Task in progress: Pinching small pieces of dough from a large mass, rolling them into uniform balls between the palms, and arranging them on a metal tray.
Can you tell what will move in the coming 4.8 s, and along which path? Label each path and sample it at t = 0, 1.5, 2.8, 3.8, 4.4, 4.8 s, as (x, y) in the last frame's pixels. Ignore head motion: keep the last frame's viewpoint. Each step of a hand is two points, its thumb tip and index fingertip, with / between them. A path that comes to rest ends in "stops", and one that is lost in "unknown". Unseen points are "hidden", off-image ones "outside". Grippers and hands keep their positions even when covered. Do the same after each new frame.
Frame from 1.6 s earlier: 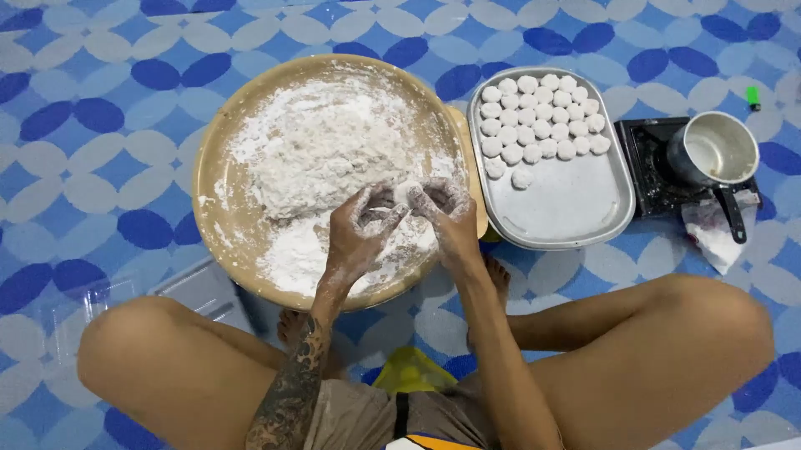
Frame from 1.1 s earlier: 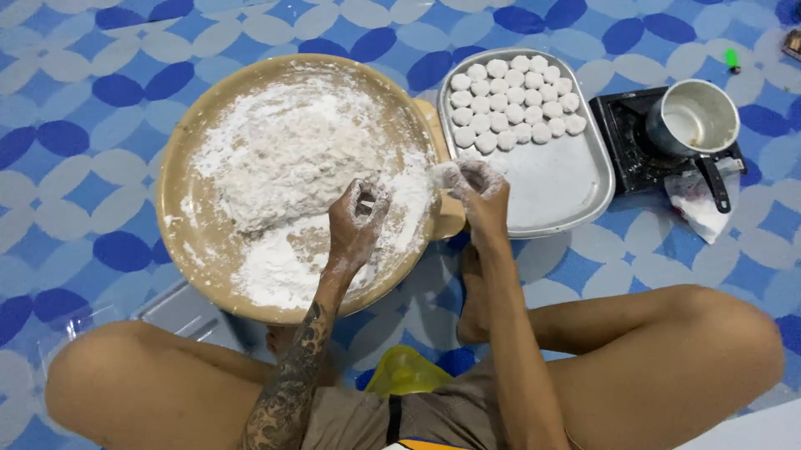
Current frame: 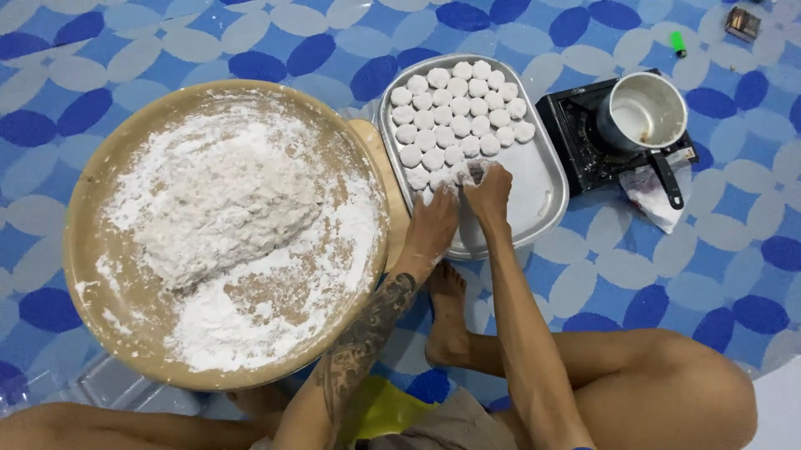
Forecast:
left hand: (447, 219)/(455, 202) (218, 243)/(199, 221) (208, 224)/(155, 200) (205, 226)/(164, 204) (212, 229)/(161, 212) (221, 234)/(168, 212)
right hand: (467, 175)/(470, 168) (248, 242)/(244, 221) (222, 199)/(205, 183) (222, 185)/(196, 176) (208, 154)/(200, 131) (243, 156)/(246, 143)

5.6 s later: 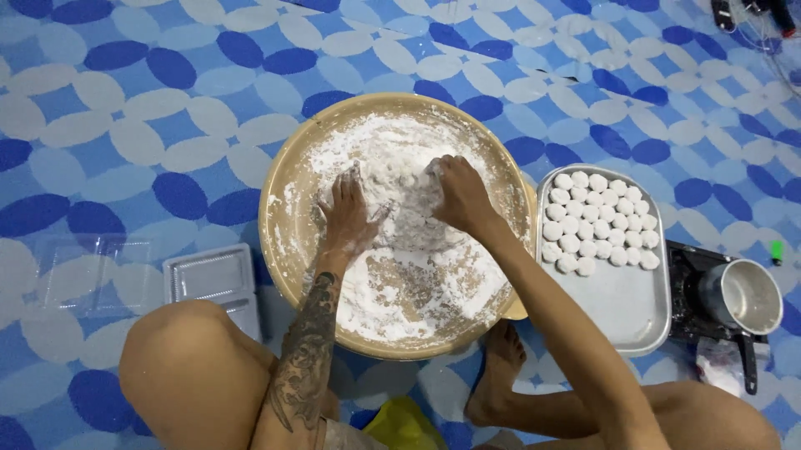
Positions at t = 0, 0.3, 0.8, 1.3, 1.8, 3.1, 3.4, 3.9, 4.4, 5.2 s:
small floured piece of dough: hidden hidden (443, 155) (473, 157) (464, 184) (449, 153) (475, 158) (488, 166) (456, 158) (482, 168)
left hand: (390, 215)/(356, 183) (398, 222)/(365, 180) (418, 229)/(400, 178) (417, 231)/(399, 180) (418, 236)/(403, 183) (417, 235)/(404, 188) (415, 235)/(405, 186) (416, 235)/(404, 187) (416, 238)/(406, 188) (415, 231)/(406, 188)
right hand: (440, 202)/(430, 177) (440, 194)/(438, 178) (449, 181)/(451, 163) (457, 176)/(467, 171) (460, 187)/(451, 180) (442, 169)/(452, 155) (461, 171)/(471, 164) (475, 180)/(483, 168) (444, 176)/(455, 160) (472, 187)/(476, 176)

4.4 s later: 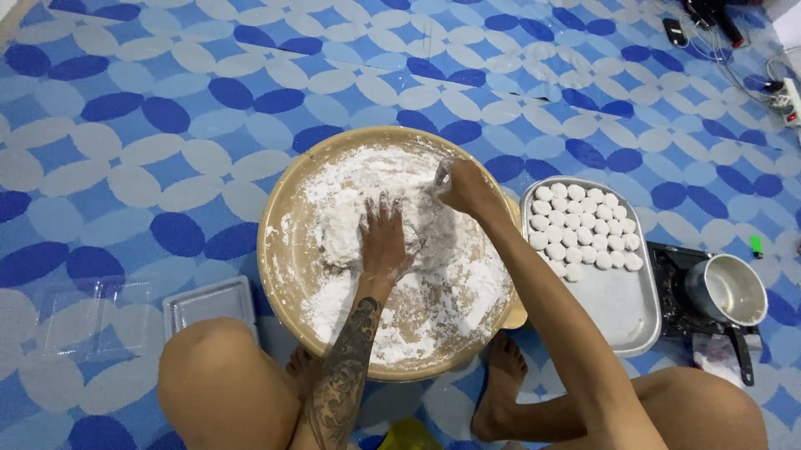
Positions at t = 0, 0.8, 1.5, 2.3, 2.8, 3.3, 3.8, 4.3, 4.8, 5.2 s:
small floured piece of dough: (442, 180) (466, 188) (503, 219) (423, 286) (407, 289) (392, 311) (402, 302) (386, 297) (383, 290) (389, 298)
left hand: (410, 258)/(397, 212) (409, 252)/(396, 211) (419, 221)/(382, 187) (423, 293)/(416, 285) (396, 311)/(388, 268) (360, 321)/(353, 279) (353, 306)/(346, 277) (340, 308)/(331, 276) stops
right hand: (432, 198)/(441, 182) (458, 206)/(462, 195) (501, 240)/(498, 204) (457, 274)/(437, 265) (411, 304)/(416, 282) (400, 317)/(395, 316) (396, 314)/(390, 307) (389, 308)/(388, 301) (384, 316)/(382, 304) (398, 316)/(393, 303)

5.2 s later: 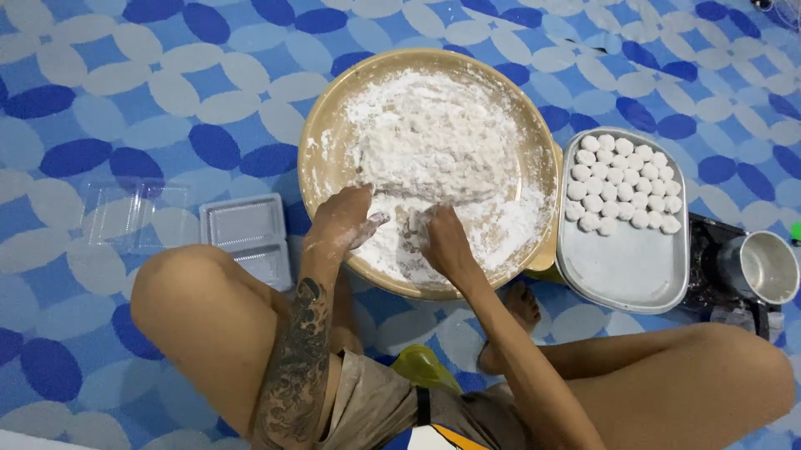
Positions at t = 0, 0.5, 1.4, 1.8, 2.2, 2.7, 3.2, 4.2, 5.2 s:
small floured piece of dough: (419, 224) (412, 210) (413, 224) (416, 208) (420, 222) (429, 220) (418, 227) (417, 220) (431, 223)
left hand: (374, 222)/(368, 193) (379, 221)/(370, 194) (377, 222)/(368, 195) (379, 220)/(372, 195) (377, 224)/(370, 205) (387, 219)/(377, 198) (388, 227)/(383, 212) stops
right hand: (426, 242)/(423, 229) (398, 216)/(401, 211) (412, 231)/(410, 229) (416, 219)/(416, 211) (421, 237)/(417, 224) (431, 236)/(422, 225) (423, 235)/(422, 234) (424, 228)/(418, 229) (435, 226)/(428, 226)

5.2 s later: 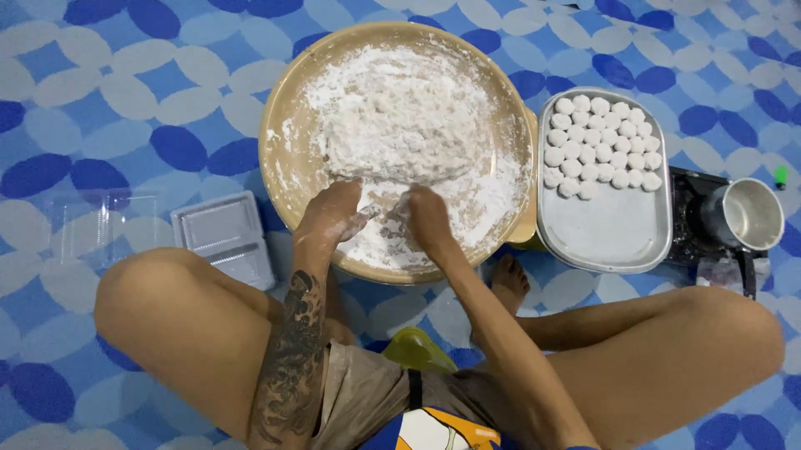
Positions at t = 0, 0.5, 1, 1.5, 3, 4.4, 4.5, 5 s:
small floured piece of dough: (407, 205) (426, 205) (422, 210) (430, 199) (422, 199) (430, 212) (431, 209) (439, 199)
left hand: (366, 213)/(358, 199) (364, 215)/(358, 198) (365, 215)/(359, 200) (367, 217)/(362, 194) (365, 215)/(359, 192) (370, 219)/(368, 193) (377, 222)/(377, 193) (423, 205)/(420, 193)
right hand: (412, 208)/(405, 209) (429, 219)/(421, 210) (429, 219)/(422, 219) (435, 221)/(425, 207) (425, 222)/(424, 209) (437, 228)/(429, 216) (432, 227)/(430, 215) (454, 214)/(458, 206)

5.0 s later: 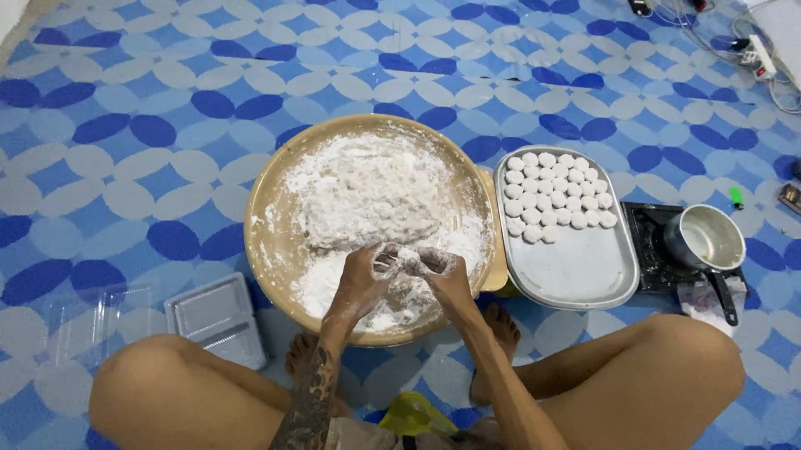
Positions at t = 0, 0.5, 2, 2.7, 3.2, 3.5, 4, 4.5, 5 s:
left hand: (392, 266)/(388, 255) (392, 262)/(386, 256) (387, 273)/(381, 252) (374, 269)/(373, 263) (387, 260)/(380, 254) (399, 259)/(390, 246) (385, 262)/(379, 254) (399, 267)/(396, 256) (395, 260)/(400, 276)
right hand: (422, 271)/(426, 263) (433, 272)/(431, 267) (418, 264)/(420, 247) (411, 272)/(414, 266) (425, 270)/(426, 253) (421, 268)/(421, 252) (415, 265)/(427, 248) (411, 266)/(422, 247) (418, 276)/(426, 254)

